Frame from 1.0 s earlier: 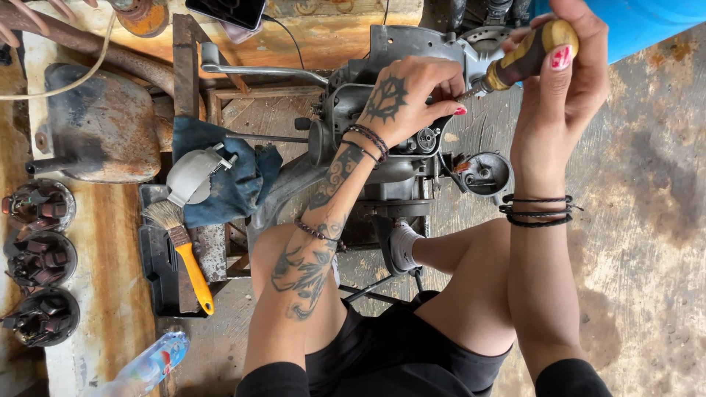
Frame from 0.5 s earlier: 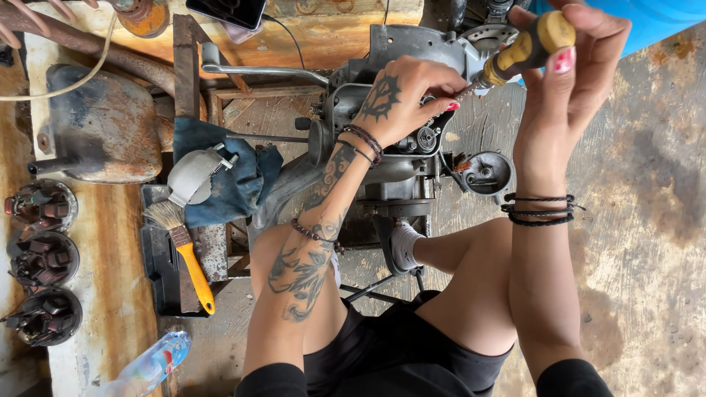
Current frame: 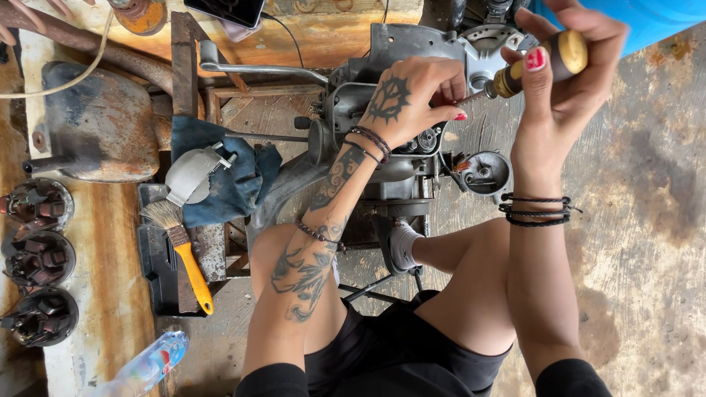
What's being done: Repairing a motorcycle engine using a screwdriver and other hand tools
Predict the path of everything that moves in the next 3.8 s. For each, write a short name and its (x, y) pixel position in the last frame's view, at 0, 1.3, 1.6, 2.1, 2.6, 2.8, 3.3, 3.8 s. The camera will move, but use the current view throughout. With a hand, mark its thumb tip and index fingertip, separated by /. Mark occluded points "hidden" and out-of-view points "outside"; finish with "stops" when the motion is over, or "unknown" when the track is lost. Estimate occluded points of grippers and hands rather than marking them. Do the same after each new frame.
yellow and black screwdriver: (523, 73) (511, 62) (513, 55) (516, 72) (508, 60) (508, 60) (414, 17) (399, 5)
left hand: (466, 113)/(455, 101) (468, 103)/(452, 91) (467, 99)/(463, 91) (467, 105)/(460, 98) (481, 109)/(454, 90) (463, 96)/(460, 95) (428, 40)/(429, 24) (425, 43)/(420, 43)
right hand: (536, 56)/(565, 27) (526, 70)/(543, 4) (548, 59)/(558, 15) (523, 71)/(593, 14) (499, 60)/(554, 28) (502, 64)/(556, 24) (420, 117)/(436, 116) (502, 73)/(507, 72)

